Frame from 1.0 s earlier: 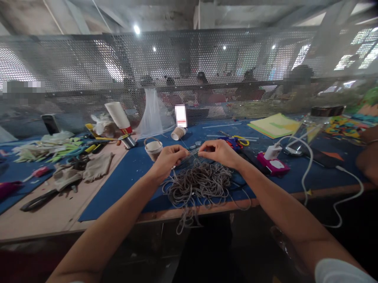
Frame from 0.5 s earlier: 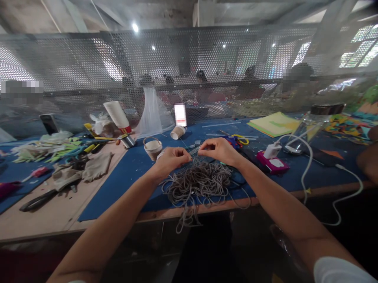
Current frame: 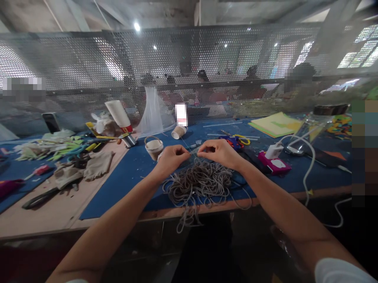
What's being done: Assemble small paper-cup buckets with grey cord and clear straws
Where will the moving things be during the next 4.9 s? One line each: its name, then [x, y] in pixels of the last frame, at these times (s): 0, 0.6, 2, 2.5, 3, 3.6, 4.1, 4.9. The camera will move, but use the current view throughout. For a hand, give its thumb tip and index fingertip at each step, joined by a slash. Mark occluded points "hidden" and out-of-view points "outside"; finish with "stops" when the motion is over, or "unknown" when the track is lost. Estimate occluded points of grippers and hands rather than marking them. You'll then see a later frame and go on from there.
thin clear straw: [192, 153] [193, 154] [193, 151] [194, 151] [194, 148] [193, 147] [190, 147] [189, 144]
left hand: [190, 155]/[189, 158] [193, 157]/[191, 160] [190, 151]/[188, 154] [193, 154]/[189, 157] [191, 150]/[191, 152] [191, 150]/[191, 151] [189, 148]/[188, 148] [189, 147]/[188, 148]
right hand: [199, 155]/[199, 155] [200, 152]/[201, 153] [198, 152]/[196, 152] [200, 149]/[200, 152] [200, 148]/[196, 148] [199, 148]/[197, 148] [195, 157]/[197, 162] [193, 168]/[195, 169]

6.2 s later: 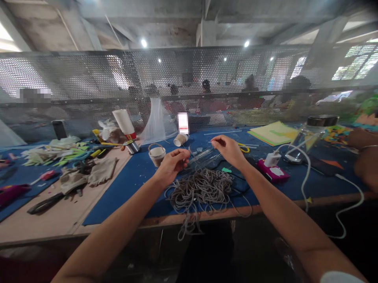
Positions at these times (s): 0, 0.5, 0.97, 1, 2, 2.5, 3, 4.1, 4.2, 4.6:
blue hot glue gun: hidden [228, 146] [230, 141] [229, 139] [216, 138] [213, 146] [211, 148] stops
right hand: [213, 142]/[212, 142] [233, 149]/[237, 149] [230, 143]/[234, 149] [230, 142]/[233, 147] [213, 147]/[211, 147] [208, 154]/[212, 156] [208, 155]/[211, 151] stops

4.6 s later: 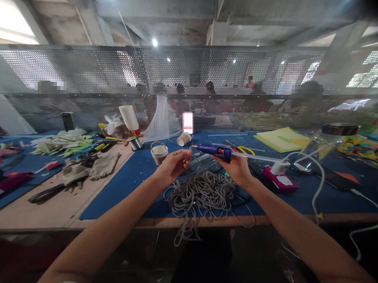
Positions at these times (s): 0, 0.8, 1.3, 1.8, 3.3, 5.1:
blue hot glue gun: [217, 151] [218, 150] [218, 150] [217, 150] [221, 143] [231, 143]
right hand: [213, 158]/[219, 154] [214, 156]/[220, 154] [214, 156]/[220, 154] [214, 157]/[219, 154] [216, 153]/[221, 160] [233, 142]/[235, 152]

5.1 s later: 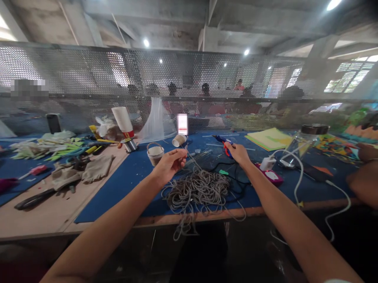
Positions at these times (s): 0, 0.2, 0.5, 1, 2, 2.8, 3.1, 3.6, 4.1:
blue hot glue gun: [224, 142] [224, 145] [224, 149] [230, 151] stops
thin clear straw: [187, 149] [186, 148] [186, 148] [187, 149] [188, 148] [189, 151] [192, 153] [192, 158] [194, 156]
left hand: [187, 152]/[186, 154] [187, 152]/[186, 154] [188, 152]/[186, 153] [188, 153]/[186, 153] [188, 152]/[186, 153] [189, 152]/[187, 155] [192, 156]/[191, 158] [195, 165]/[197, 167] [193, 162]/[196, 161]

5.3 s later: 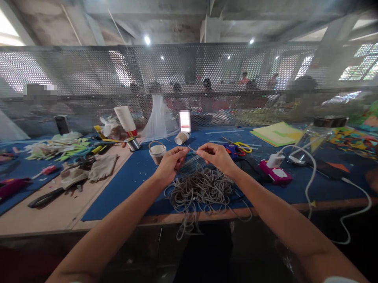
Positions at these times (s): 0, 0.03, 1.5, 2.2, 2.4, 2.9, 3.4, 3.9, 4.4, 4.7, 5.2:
thin clear straw: [191, 149] [191, 150] [192, 155] stops
left hand: [190, 150]/[188, 152] [190, 150]/[187, 153] [194, 159]/[193, 162] [196, 161]/[195, 164] [194, 163]/[195, 165] [191, 154]/[190, 157] [195, 161]/[194, 164] [192, 156]/[191, 160] [193, 159]/[192, 162] [192, 155]/[191, 159] [195, 160]/[193, 164]

